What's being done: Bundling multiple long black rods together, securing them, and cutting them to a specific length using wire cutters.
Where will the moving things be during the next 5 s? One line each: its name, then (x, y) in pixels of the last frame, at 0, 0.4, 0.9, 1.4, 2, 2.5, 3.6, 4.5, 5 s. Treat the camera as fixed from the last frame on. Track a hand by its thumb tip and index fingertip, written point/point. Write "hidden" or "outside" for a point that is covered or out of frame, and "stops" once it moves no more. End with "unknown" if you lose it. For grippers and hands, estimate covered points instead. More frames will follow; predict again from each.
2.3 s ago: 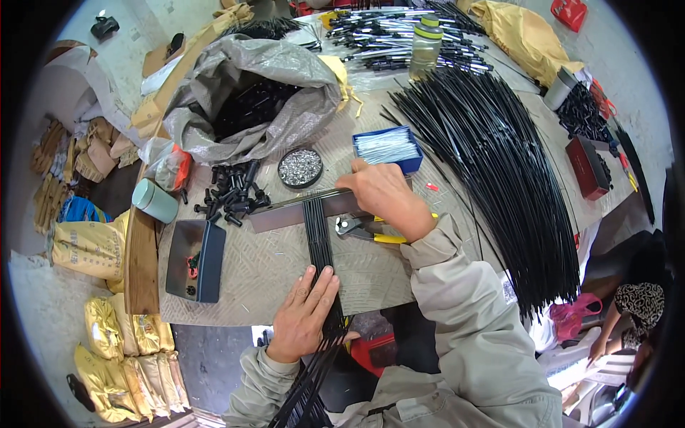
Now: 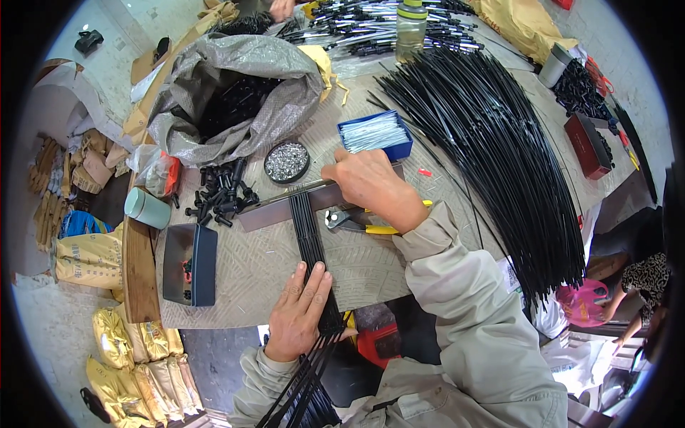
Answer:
bundle of long black rods: hidden hidden (316, 267) (316, 269) (317, 270) (320, 263) (316, 248) (314, 264) (304, 358)
thin silver wire pin: (312, 185) (309, 186) (307, 187) (305, 190) (297, 189) (297, 189) hidden hidden hidden
thin silver wire pin: hidden hidden hidden hidden hidden hidden hidden (379, 126) (323, 370)
right hand: (343, 178)/(337, 177) (335, 179)/(332, 178) (335, 183)/(329, 179) (331, 185)/(323, 178) (328, 172)/(325, 170) (383, 131)/(382, 128) (361, 129)/(358, 124) (393, 136)/(373, 137) (367, 354)/(329, 377)

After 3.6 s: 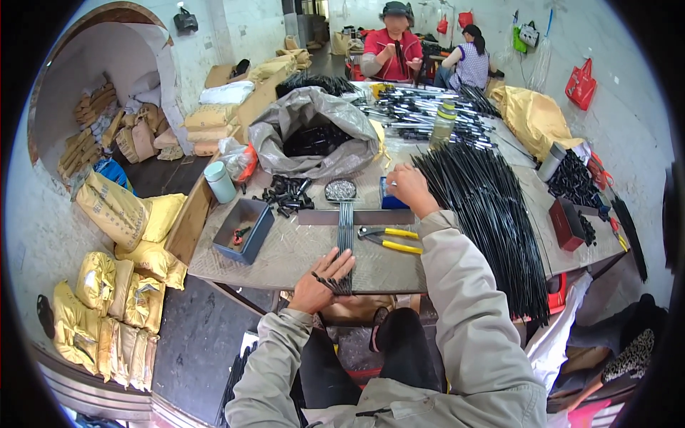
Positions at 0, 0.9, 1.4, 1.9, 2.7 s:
bundle of long black rods: (345, 246) (344, 249) (339, 267) (341, 264) (328, 267)
thin silver wire pin: hidden (407, 169) (356, 260) stops
left hand: (351, 299)/(352, 257) (349, 297)/(350, 252) (347, 271)/(357, 251) (350, 268)/(360, 250) (349, 278)/(360, 254)
right hand: (394, 182)/(393, 179) (413, 175)/(403, 174) (381, 262)/(363, 253) (379, 263)/(364, 250) (383, 258)/(373, 252)

